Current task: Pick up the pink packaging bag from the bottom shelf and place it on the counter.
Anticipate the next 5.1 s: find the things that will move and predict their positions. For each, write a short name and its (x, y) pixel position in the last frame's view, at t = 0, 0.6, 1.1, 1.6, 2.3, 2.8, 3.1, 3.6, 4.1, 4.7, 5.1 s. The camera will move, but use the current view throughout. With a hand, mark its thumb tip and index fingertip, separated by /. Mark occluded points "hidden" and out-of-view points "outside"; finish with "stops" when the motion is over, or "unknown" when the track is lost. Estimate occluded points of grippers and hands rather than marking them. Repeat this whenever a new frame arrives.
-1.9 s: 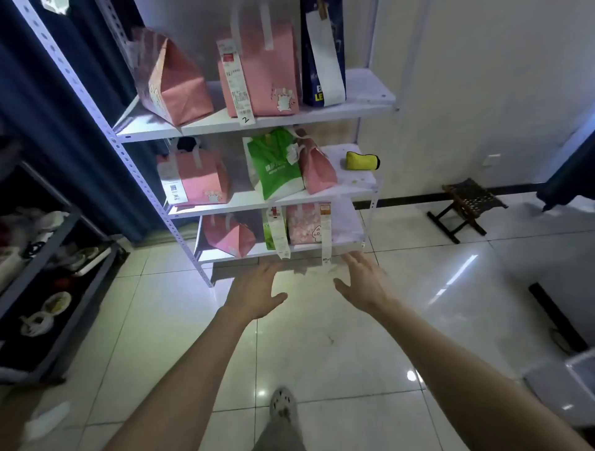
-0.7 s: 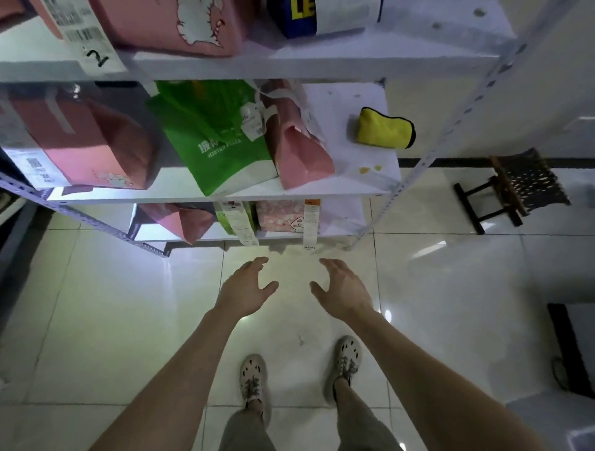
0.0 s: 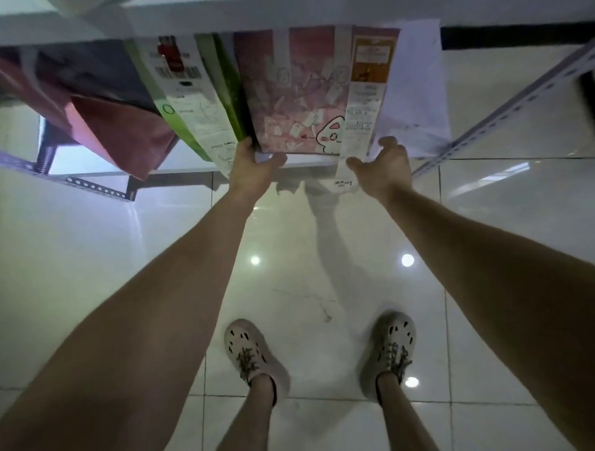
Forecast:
pink cat-print bag with long receipt: (311, 93) (324, 113) (382, 259) hidden hidden hidden hidden hidden hidden hidden hidden
left hand: (286, 157)/(258, 142) (277, 169)/(264, 141) (258, 296)/(242, 255) unknown
right hand: (349, 159)/(379, 143) (365, 173)/(383, 150) (428, 292)/(485, 256) unknown

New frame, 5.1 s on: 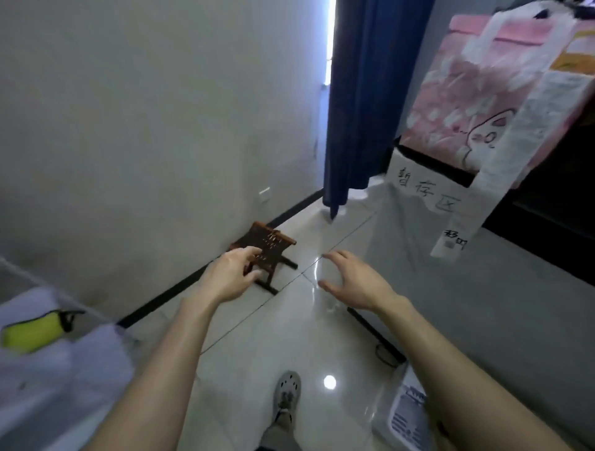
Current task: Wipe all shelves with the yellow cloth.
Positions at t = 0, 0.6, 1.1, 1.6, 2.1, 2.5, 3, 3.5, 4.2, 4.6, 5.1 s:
yellow cloth with black trim: (35, 332) (35, 332) (35, 332) (35, 332) (35, 332) (35, 332) (35, 332) (35, 338) (54, 275) outside outside
left hand: (261, 272)/(262, 251) (43, 443)/(26, 411) outside outside (32, 356)/(5, 359) (57, 347)/(34, 350) (74, 339)/(49, 349) (88, 339)/(64, 351) outside outside outside
right hand: (319, 278)/(323, 251) (126, 368)/(124, 333) (54, 365)/(48, 335) (42, 339)/(32, 320) (72, 298)/(54, 296) (87, 297)/(70, 299) (83, 307)/(63, 315) (61, 331)/(34, 346) (79, 273)/(57, 277) outside outside

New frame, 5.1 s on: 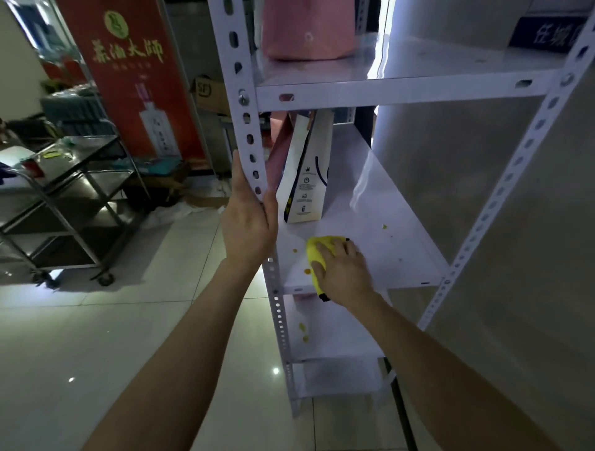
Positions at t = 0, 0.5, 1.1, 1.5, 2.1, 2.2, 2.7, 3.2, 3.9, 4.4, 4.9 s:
yellow cloth with black trim: (324, 260) (313, 251) (309, 255) (300, 251) (291, 266) (310, 260) (323, 249) (294, 253) (291, 254) (336, 248) (395, 246)
left hand: (263, 183)/(227, 151) (267, 185)/(235, 157) (263, 183)/(232, 156) (263, 183)/(233, 156) (265, 184)/(235, 156) (265, 183)/(234, 156) (265, 182)/(235, 155) (263, 183)/(234, 156) (263, 184)/(238, 155) (266, 185)/(231, 158) (339, 247)/(328, 229)
right hand: (316, 263)/(321, 243) (301, 257)/(304, 248) (304, 268)/(309, 252) (298, 256)/(293, 237) (292, 271)/(279, 258) (320, 264)/(305, 251) (331, 253)/(322, 237) (293, 267)/(294, 237) (294, 264)/(285, 249) (348, 265)/(336, 245) (391, 259)/(393, 238)

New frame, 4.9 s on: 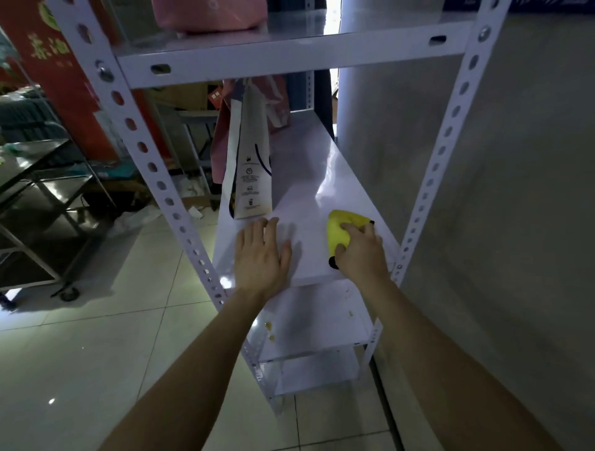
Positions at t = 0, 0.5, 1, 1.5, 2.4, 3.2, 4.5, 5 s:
yellow cloth with black trim: (346, 233) (326, 193) (333, 237) (333, 236) (348, 251) (329, 215) (268, 54) (240, 55)
left hand: (285, 240)/(273, 222) (282, 247)/(269, 230) (281, 249)/(268, 229) (280, 251)/(267, 230) (283, 249)/(268, 230) (263, 198)/(280, 189) outside (87, 9)/outside
right hand: (342, 247)/(344, 225) (329, 202)/(323, 186) (339, 245)/(330, 229) (339, 246)/(330, 228) (355, 261)/(345, 242) (348, 236)/(336, 201) outside/(318, 18) (269, 16)/(281, 48)

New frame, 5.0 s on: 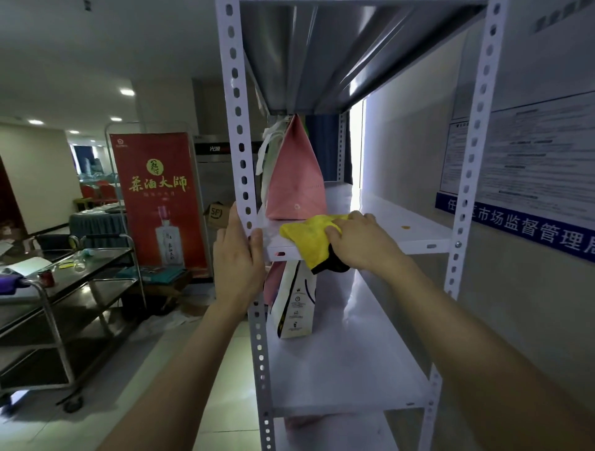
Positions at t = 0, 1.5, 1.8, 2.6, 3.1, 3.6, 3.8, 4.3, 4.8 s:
yellow cloth with black trim: (316, 240) (304, 241) (283, 231) (372, 222) (351, 209) (377, 228) (361, 219) (359, 209) (377, 228)
left hand: (253, 227)/(236, 202) (256, 217)/(230, 183) (256, 218)/(230, 184) (323, 214)/(313, 198) (325, 216)/(314, 200) (325, 219)/(313, 201) (327, 218)/(315, 202) (324, 219)/(314, 200) (310, 214)/(309, 200)
right hand: (337, 226)/(339, 236) (309, 244)/(307, 232) (278, 223)/(270, 224) (389, 221)/(378, 213) (351, 205)/(359, 208) (391, 222)/(386, 225) (374, 213)/(369, 216) (364, 213)/(373, 219) (389, 222)/(379, 220)

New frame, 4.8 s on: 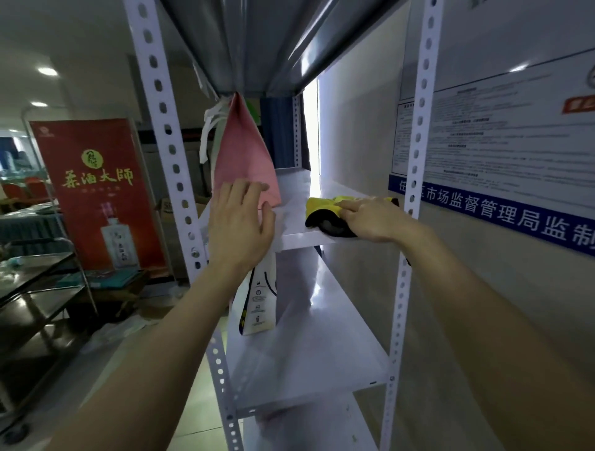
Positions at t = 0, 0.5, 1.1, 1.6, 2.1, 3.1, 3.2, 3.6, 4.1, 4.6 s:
yellow cloth with black trim: (332, 214) (230, 231) (322, 218) (306, 199) (302, 198) (313, 358) (305, 435) outside (278, 443) (276, 448)
left hand: (260, 204)/(259, 189) (224, 301)/(187, 255) (223, 304)/(184, 256) (223, 304)/(185, 259) (219, 306)/(179, 264) outside/(202, 442) outside outside outside outside
right hand: (343, 207)/(334, 205) (237, 222)/(230, 217) (332, 210)/(327, 205) (313, 199)/(318, 203) (312, 203)/(319, 206) (344, 401)/(324, 356) outside/(319, 421) outside outside/(271, 448) outside

